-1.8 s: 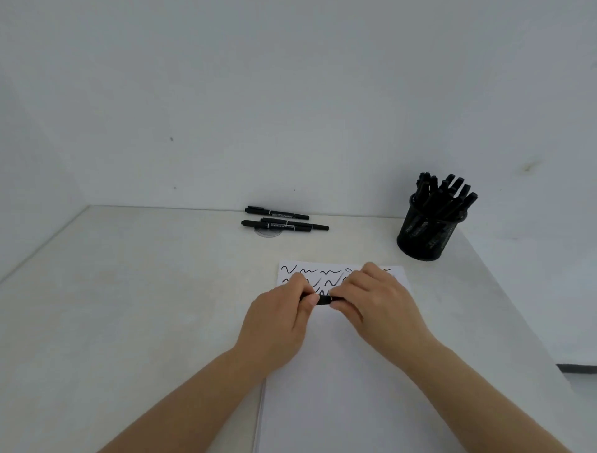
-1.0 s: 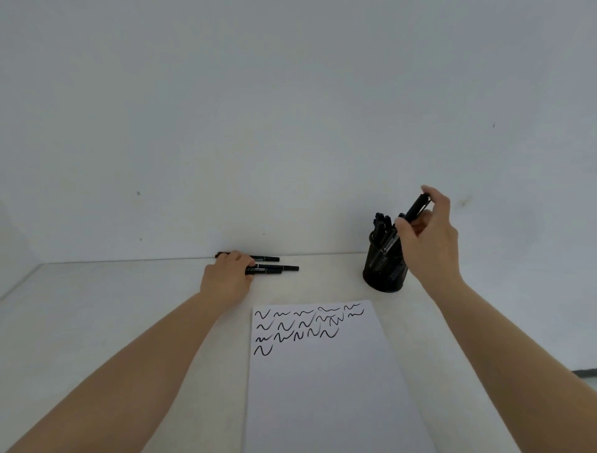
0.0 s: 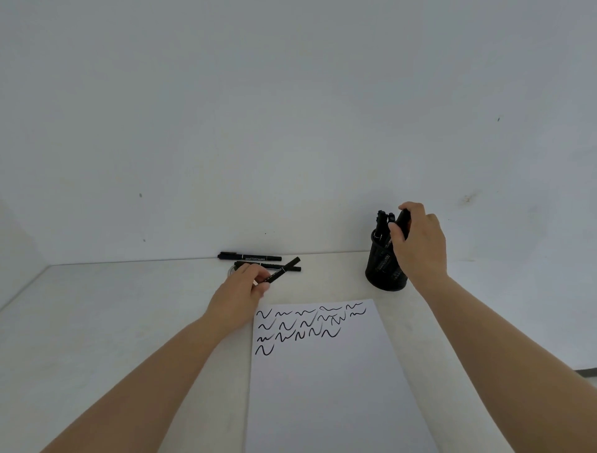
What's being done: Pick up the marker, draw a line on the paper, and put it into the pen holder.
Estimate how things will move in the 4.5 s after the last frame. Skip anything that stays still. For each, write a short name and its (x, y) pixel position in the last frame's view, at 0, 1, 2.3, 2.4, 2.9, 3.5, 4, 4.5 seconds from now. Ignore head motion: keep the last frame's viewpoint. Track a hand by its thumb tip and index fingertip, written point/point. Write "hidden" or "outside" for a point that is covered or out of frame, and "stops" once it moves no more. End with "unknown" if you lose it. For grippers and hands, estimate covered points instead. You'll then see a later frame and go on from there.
black marker: (398, 232) (386, 230) hidden hidden hidden hidden hidden hidden
black marker: (276, 275) (297, 291) (415, 278) (450, 272) (387, 304) (384, 307) (390, 313) (376, 320)
left hand: (264, 281)/(269, 278) (287, 296)/(293, 302) (310, 325)/(305, 359) (283, 329)/(282, 360) (329, 349)/(327, 359) (329, 350)/(328, 359) (329, 352)/(323, 365) (330, 354)/(324, 364)
right hand: (392, 224)/(400, 208) (378, 225)/(379, 224) (411, 264)/(400, 280) (442, 260)/(427, 277) (376, 297)/(370, 307) (372, 304)/(372, 311) (384, 299)/(378, 313) (369, 309)/(368, 320)

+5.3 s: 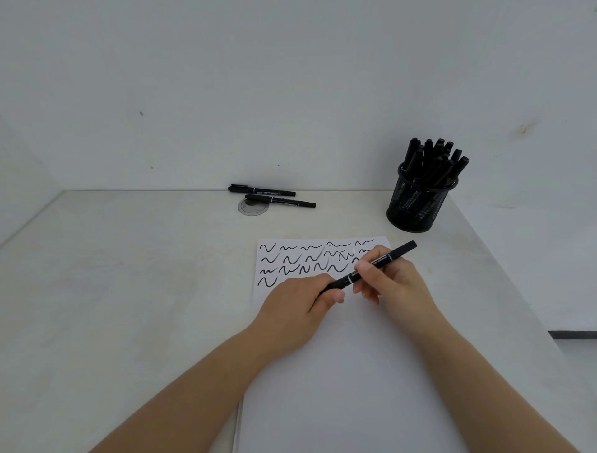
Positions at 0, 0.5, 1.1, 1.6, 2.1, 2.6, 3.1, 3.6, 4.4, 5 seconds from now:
black marker: (368, 269) (364, 271) (342, 260) (420, 188) (467, 147) (435, 161) (426, 167) hidden hidden hidden
black marker: (281, 201) (281, 201) (281, 201) (281, 201) (285, 196) (313, 184) (332, 191) (383, 221) (478, 200) (428, 240)
left hand: (339, 287)/(335, 298) (333, 289)/(333, 307) (318, 255)/(313, 265) (294, 205)/(296, 198) (275, 202)/(276, 198) (296, 197)/(297, 194) (315, 212)/(317, 219) (351, 243)/(360, 256) (327, 278)/(327, 290) (351, 288)/(348, 291)
right hand: (357, 260)/(363, 271) (349, 269)/(353, 275) (348, 268)/(352, 250) (411, 187)/(425, 150) (462, 141)/(515, 82) (424, 164)/(440, 132) (422, 175)/(437, 152) (380, 207)/(365, 226) (441, 196)/(441, 207) (413, 235)/(410, 247)

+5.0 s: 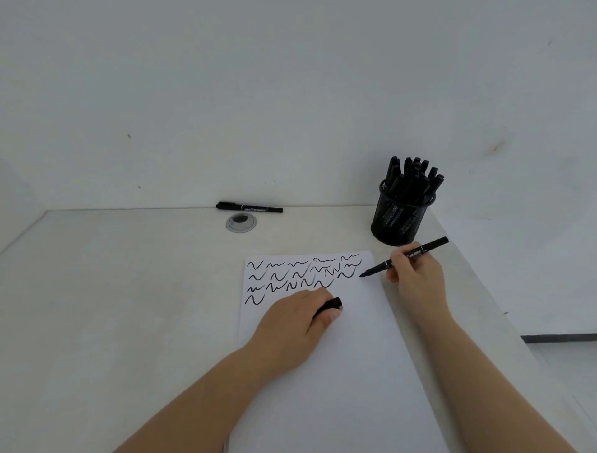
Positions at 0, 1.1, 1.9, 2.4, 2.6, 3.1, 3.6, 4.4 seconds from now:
black marker: (405, 258) (389, 276) (358, 286) (356, 285) (357, 287) (309, 278) (353, 233) (418, 143)
black marker: (249, 207) (249, 207) (249, 207) (249, 207) (249, 207) (249, 207) (249, 207) (282, 209)
left hand: (336, 305)/(334, 306) (334, 307)/(328, 317) (327, 298)/(326, 316) (326, 297)/(323, 319) (325, 296)/(327, 308) (282, 260)/(285, 266) (265, 210)/(271, 207) (278, 207)/(278, 205)
right hand: (395, 250)/(392, 262) (388, 266)/(387, 274) (352, 282)/(356, 289) (348, 283)/(353, 290) (348, 283)/(353, 289) (321, 287)/(316, 291) (348, 229)/(348, 210) (421, 150)/(436, 111)

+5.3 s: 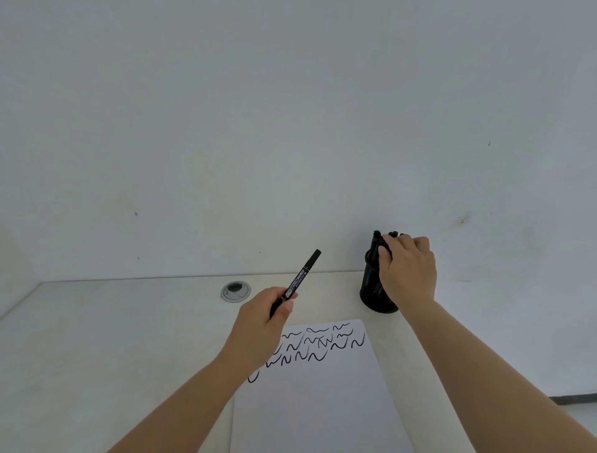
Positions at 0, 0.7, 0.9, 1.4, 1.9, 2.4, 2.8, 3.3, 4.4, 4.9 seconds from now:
black marker: (296, 283) (340, 332) (348, 340) (472, 313) (378, 332) (368, 344) (392, 339) (376, 358) (342, 380) (339, 380)
left hand: (288, 299)/(299, 298) (321, 340)/(325, 360) (322, 350)/(317, 370) (307, 385)/(287, 418) (319, 396)/(314, 393) (316, 397)/(312, 392) (318, 395)/(311, 393) (315, 391)/(300, 405) (312, 398)/(306, 409) (313, 395)/(317, 396)
right hand: (385, 247)/(388, 238) (330, 303)/(316, 326) (341, 307)/(329, 331) (451, 291)/(443, 304) (356, 322)/(353, 332) (350, 339)/(351, 344) (371, 333)/(374, 339) (374, 338)/(358, 355) (330, 376)/(333, 383) (328, 376)/(331, 377)

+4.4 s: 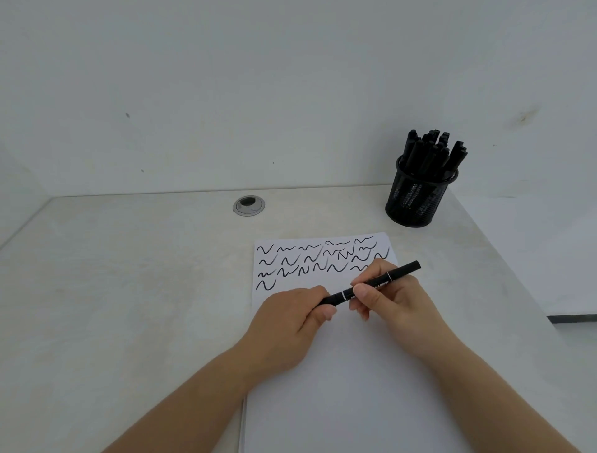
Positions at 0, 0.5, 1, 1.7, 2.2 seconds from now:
black marker: (368, 285) (364, 285) (387, 259) (528, 137) (467, 161)
left hand: (333, 304)/(326, 315) (334, 301)/(338, 303) (380, 245)/(370, 249) (439, 209)/(401, 168) (443, 198)/(400, 162)
right hand: (352, 285)/(356, 290) (350, 284)/(353, 285) (381, 273)/(382, 263) (524, 132)/(590, 76) (465, 155)/(475, 134)

